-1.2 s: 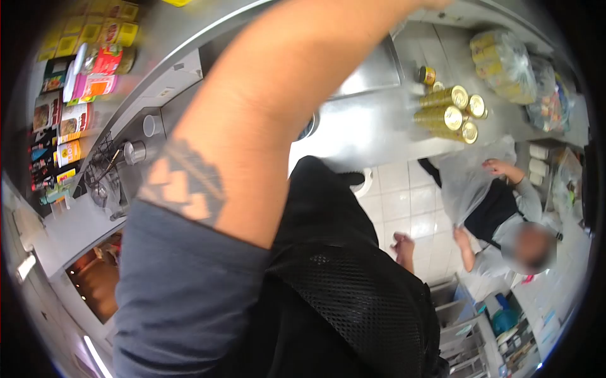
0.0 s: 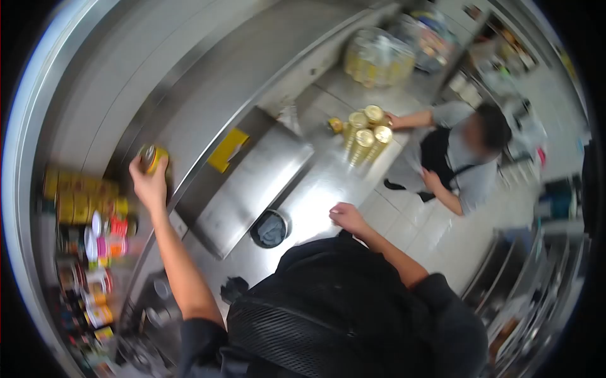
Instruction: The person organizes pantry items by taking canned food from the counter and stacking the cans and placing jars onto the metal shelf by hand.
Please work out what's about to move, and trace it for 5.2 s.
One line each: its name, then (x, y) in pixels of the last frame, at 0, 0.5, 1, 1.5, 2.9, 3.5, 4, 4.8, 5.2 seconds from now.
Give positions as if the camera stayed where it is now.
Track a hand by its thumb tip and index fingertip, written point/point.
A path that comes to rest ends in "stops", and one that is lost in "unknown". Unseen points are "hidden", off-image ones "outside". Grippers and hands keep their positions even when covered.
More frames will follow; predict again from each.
small yellow can: (153, 159) (337, 199) (348, 181) (353, 171) (353, 171) (353, 171) (353, 171) hidden hidden
pink tub with white lid: (105, 247) (105, 247) (105, 247) (105, 247) (226, 220) (334, 179) (333, 165) (333, 165) hidden
red-label jar with white lid: (116, 226) (116, 226) (116, 226) (116, 226) (288, 204) (353, 194) (342, 168) hidden hidden
small yellow can: hidden hidden hidden (71, 202) (71, 202) (71, 202) (71, 202) (71, 202) (75, 185)
left hand: (165, 156)/(143, 154) (274, 160)/(269, 108) (229, 120)/(245, 88) (224, 128)/(207, 107) (246, 221)/(226, 212) (341, 183)/(329, 169) (321, 200)/(317, 186) (118, 229)/(104, 230) (115, 235)/(103, 237)
right hand: (330, 211)/(329, 209) (335, 194)/(338, 187) (349, 184)/(354, 179) (308, 210)/(305, 207) (283, 217)/(291, 195) (347, 198)/(357, 187) (343, 201)/(347, 197) (129, 219)/(116, 200) (115, 223)/(110, 195)

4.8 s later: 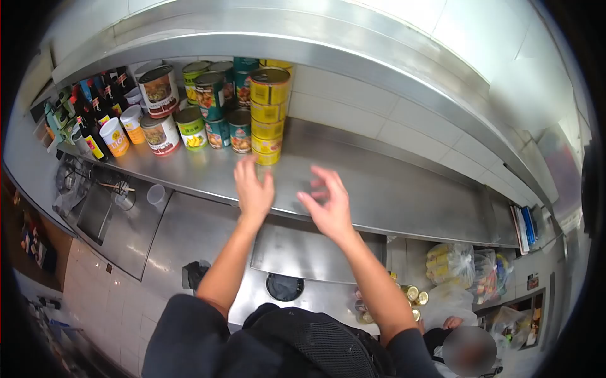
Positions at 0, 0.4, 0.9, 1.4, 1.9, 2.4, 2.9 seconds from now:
stacked pair of yellow cans: (267, 148) (268, 138) (311, 168) (362, 184) (362, 194) stops
small yellow can: (270, 88) (274, 88) (286, 107) (325, 141) (381, 164) (376, 161) (373, 158)
small yellow can: (268, 115) (271, 113) (281, 126) (294, 143) (311, 166) (334, 151) (355, 136)
left hand: (266, 169)/(257, 152) (257, 167)/(246, 151) (301, 117)/(284, 94) (335, 152)/(321, 128) (389, 186)/(389, 153) (331, 147)/(310, 118) (354, 149)/(339, 123)
right hand: (302, 192)/(313, 168) (255, 155)/(279, 138) (297, 193)/(322, 174) (346, 205)/(373, 191) stops

